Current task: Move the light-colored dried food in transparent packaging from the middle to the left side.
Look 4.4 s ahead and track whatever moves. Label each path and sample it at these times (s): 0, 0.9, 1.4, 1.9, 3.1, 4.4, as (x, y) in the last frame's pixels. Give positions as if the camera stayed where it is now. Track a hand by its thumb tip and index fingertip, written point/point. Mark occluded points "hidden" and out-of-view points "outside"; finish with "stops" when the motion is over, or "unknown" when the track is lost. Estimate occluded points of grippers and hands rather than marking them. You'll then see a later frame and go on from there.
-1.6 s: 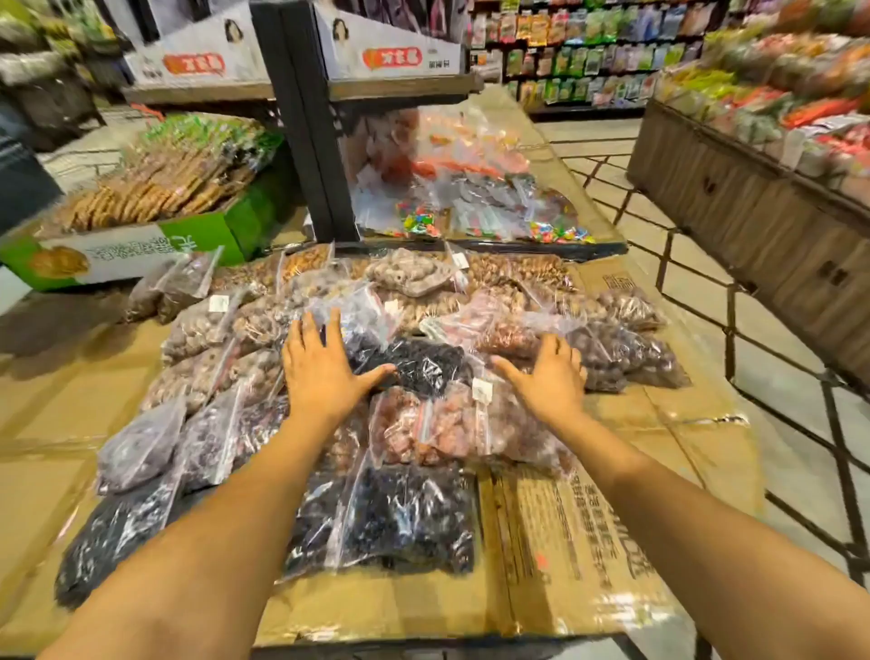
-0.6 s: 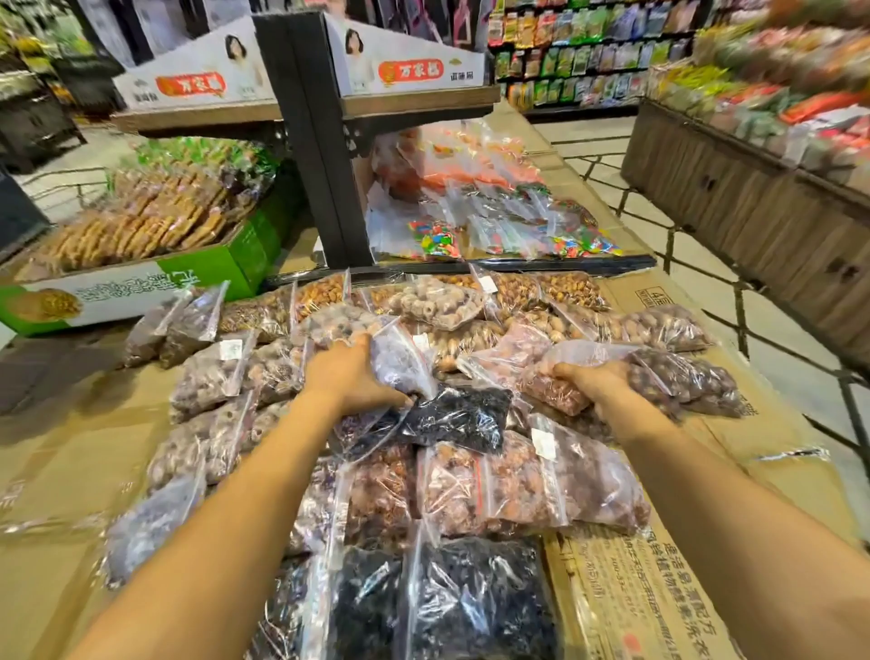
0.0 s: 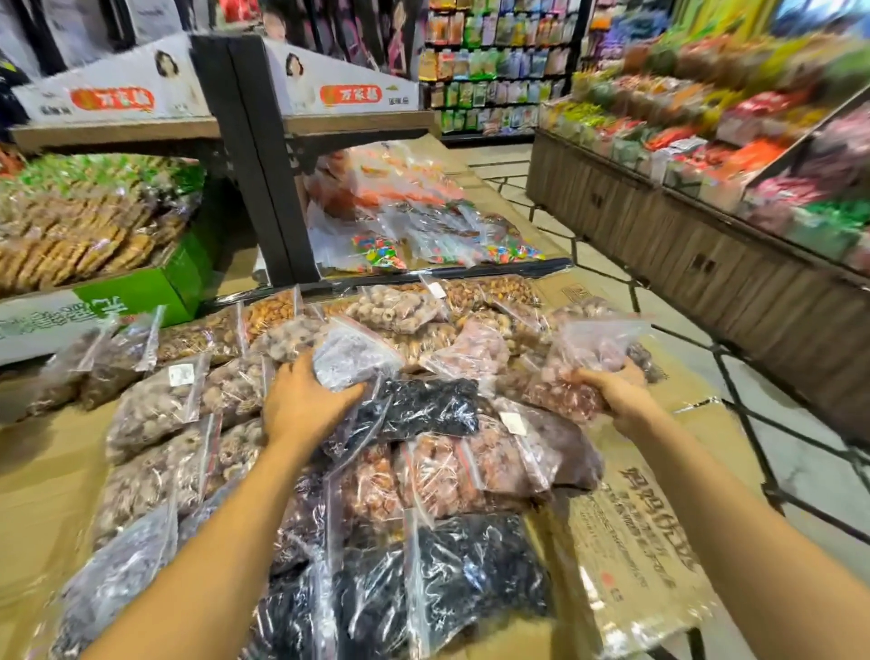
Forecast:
clear bag of pale purple dried fruit: (348, 370) (466, 423) (382, 489) outside (2, 589) (1, 620)
clear bag of pink dried fruit: (582, 365) (612, 433) (613, 452) stops
left hand: (377, 370)/(313, 356) (504, 437)/(469, 408) (422, 518)/(371, 470) outside outside (295, 509)/(277, 413)
right hand: (565, 378)/(581, 364) (615, 456)/(625, 395) (583, 477)/(596, 392) (245, 631)/(315, 536) (157, 525)/(179, 510) (470, 594)/(526, 548)

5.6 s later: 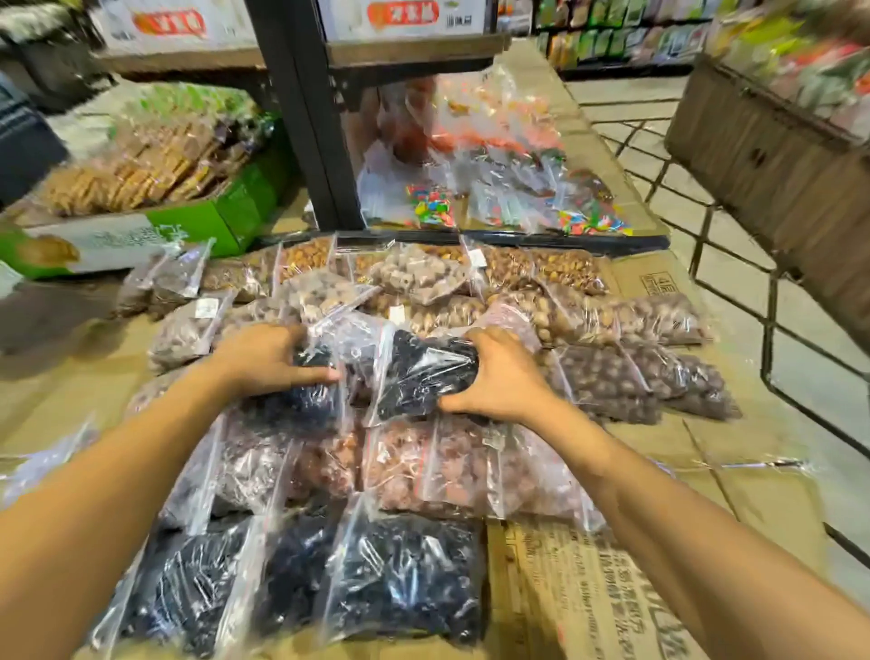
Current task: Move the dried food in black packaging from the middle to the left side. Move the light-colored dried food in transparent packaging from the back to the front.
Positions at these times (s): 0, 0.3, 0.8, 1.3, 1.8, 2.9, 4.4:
bag of black dried fruit: (292, 397) (286, 400) (276, 559) outside outside (7, 588) hidden
bag of black dried fruit: (424, 374) (482, 409) (494, 583) (495, 589) (531, 595) stops
left hand: (343, 375)/(294, 353) (293, 357)/(266, 385) (190, 555)/(227, 509) outside outside outside/(27, 520) (289, 323)/(304, 260)
right hand: (436, 401)/(462, 347) (507, 453)/(526, 369) outside/(558, 572) outside/(520, 575) outside (168, 508)/(261, 465) (384, 296)/(442, 304)

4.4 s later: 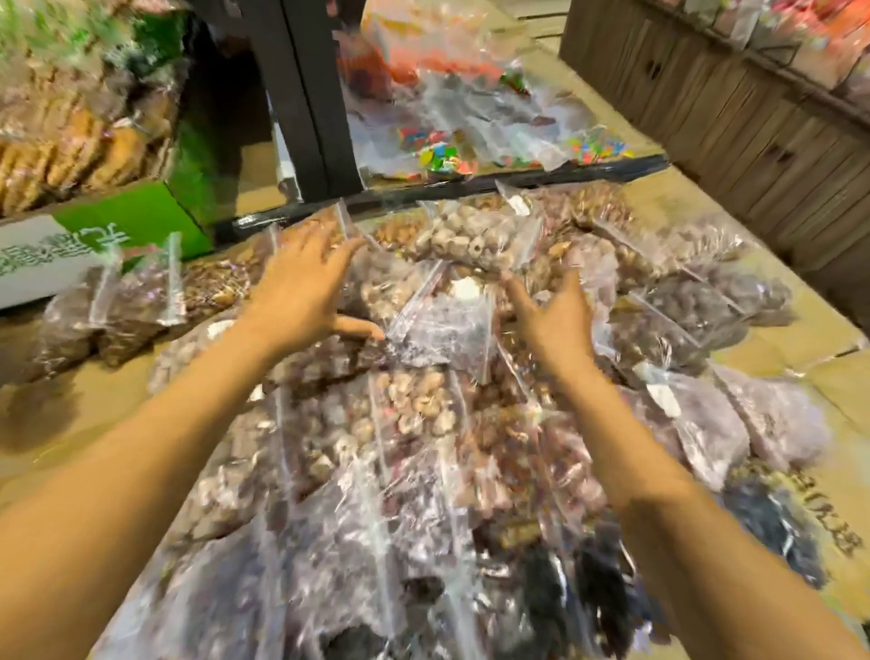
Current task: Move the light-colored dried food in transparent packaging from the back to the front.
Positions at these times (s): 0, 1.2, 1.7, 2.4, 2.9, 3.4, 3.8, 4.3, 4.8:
clear bag of round beige dried plums: (374, 279) (160, 305) outside outside outside outside outside (85, 426) (164, 393)
clear bag of round beige dried plums: (476, 234) (389, 432) outside outside outside outside outside outside (65, 526)
left hand: (390, 334)/(357, 244) (190, 379)/(152, 310) outside outside outside outside/(11, 614) outside (37, 493)/(58, 407) (121, 445)/(135, 360)
right hand: (503, 273)/(552, 268) (498, 412)/(451, 474) outside outside outside outside outside outside (38, 515)/(0, 544)

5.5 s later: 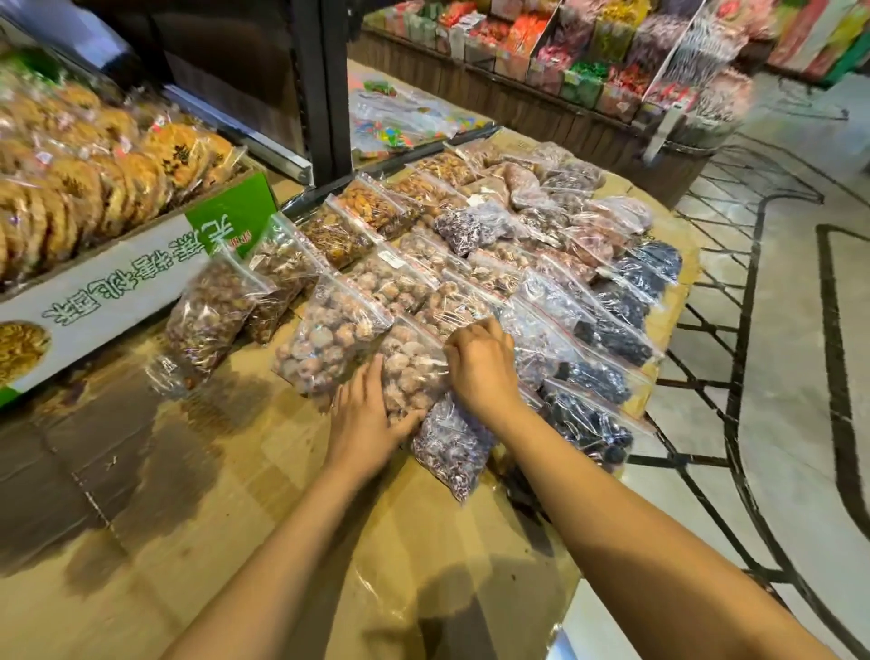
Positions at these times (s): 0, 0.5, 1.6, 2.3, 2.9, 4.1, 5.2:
clear bag of round beige dried plums: (411, 370) (387, 376) stops
clear bag of pale purple dried fruit: (473, 226) (473, 226) (473, 226) (478, 226) (501, 224) (702, 219) (730, 318)
clear bag of pink dried fruit: (525, 186) (525, 186) (525, 186) (519, 195) (517, 202) (625, 211) (619, 204)
left hand: (424, 403)/(374, 354) (445, 361)/(390, 328) (555, 226)/(502, 202) (514, 223)/(469, 214) (530, 220)/(518, 215) (732, 165)/(705, 203) (766, 294)/(772, 317)
right hand: (450, 345)/(451, 351) (605, 363)/(610, 352) (640, 201)/(638, 188) (539, 183)/(524, 167) (535, 188)/(522, 174) (650, 191)/(631, 186) (759, 275)/(750, 294)

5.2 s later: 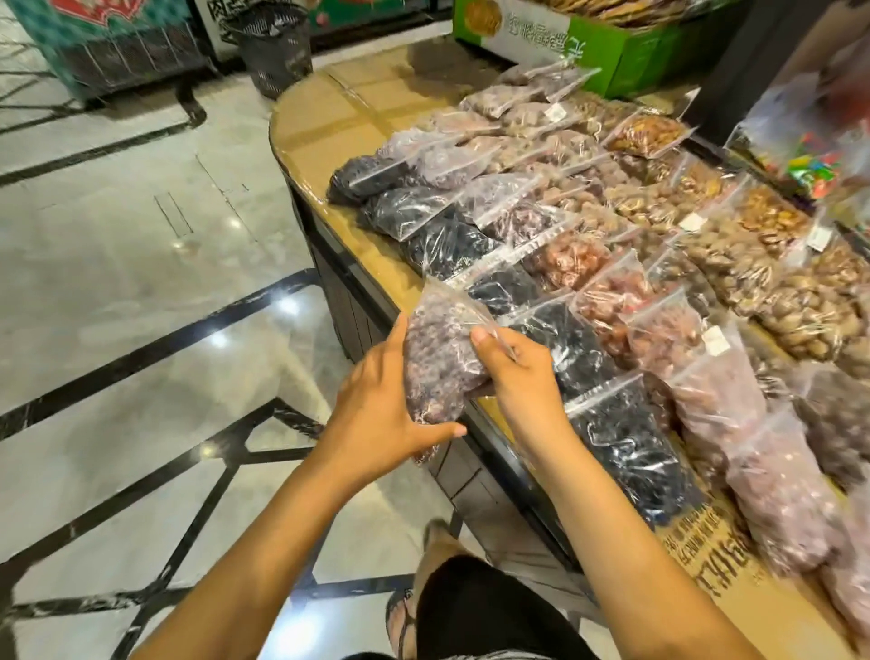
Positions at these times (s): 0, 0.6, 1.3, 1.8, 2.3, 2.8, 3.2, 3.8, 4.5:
clear bag of pale purple dried fruit: (408, 144) (408, 144) (408, 144) (418, 159) (419, 153) (424, 162) stops
clear bag of pale purple dried fruit: (442, 354) (391, 89) (394, 131) (401, 141) (400, 130) (391, 127) stops
left hand: (470, 435)/(402, 308) (392, 120)/(380, 65) (377, 137)/(398, 115) (371, 136)/(402, 128) (371, 124)/(411, 112) (418, 116)/(466, 112) (455, 134)/(441, 153) (471, 141)/(449, 139) (454, 91)/(459, 82)
right hand: (474, 325)/(458, 344) (458, 85)/(466, 104) (431, 119)/(446, 132) (429, 138)/(458, 145) (427, 134)/(430, 126) (459, 171)/(457, 178) (476, 162)/(473, 172) (505, 190)/(508, 207) (498, 181)/(527, 187)

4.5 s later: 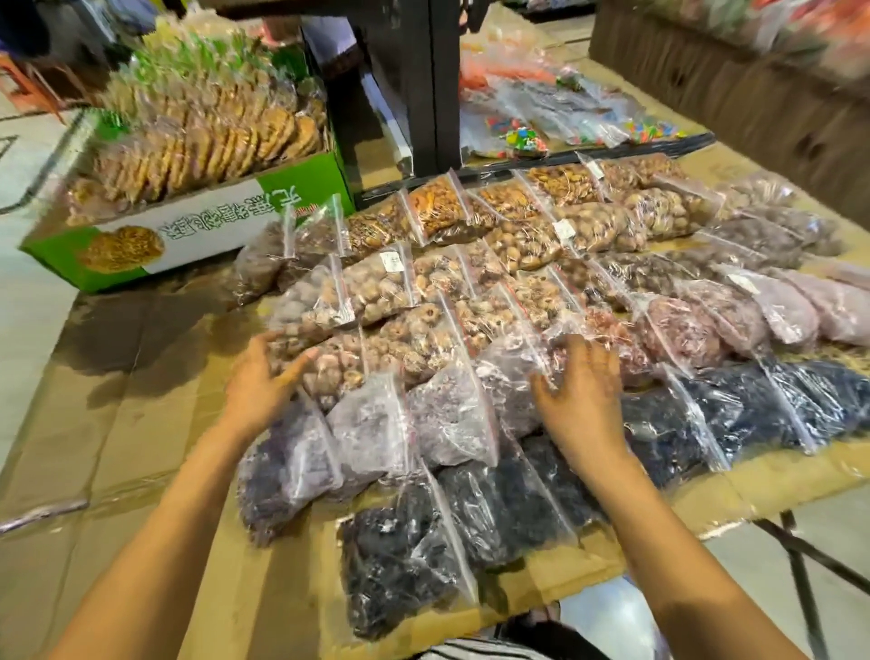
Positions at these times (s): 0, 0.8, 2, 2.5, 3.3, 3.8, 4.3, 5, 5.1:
bag of black dried fruit: (404, 555) (404, 555) (404, 555) (404, 555) (404, 555) (404, 555) (414, 540) (427, 565) (404, 596)
clear bag of round beige dried plums: (310, 305) (310, 305) (310, 305) (315, 308) (327, 297) (313, 310) stops
clear bag of round beige dried plums: (326, 367) (329, 364) (344, 365) (333, 368) stops
left hand: (315, 351)/(284, 335) (326, 336)/(318, 348) (334, 360)/(330, 356) (319, 275)/(317, 296) (323, 261)/(304, 291) (263, 358)/(256, 308) (425, 637)/(401, 493) (481, 610)/(414, 476) (557, 628)/(476, 491)
right hand: (534, 373)/(559, 346) (418, 336)/(452, 320) (423, 343)/(445, 334) (373, 268)/(404, 271) (404, 249)/(408, 252) (417, 346)/(424, 343) (444, 522)/(469, 530) (634, 564)/(637, 552) (721, 592)/(719, 579)

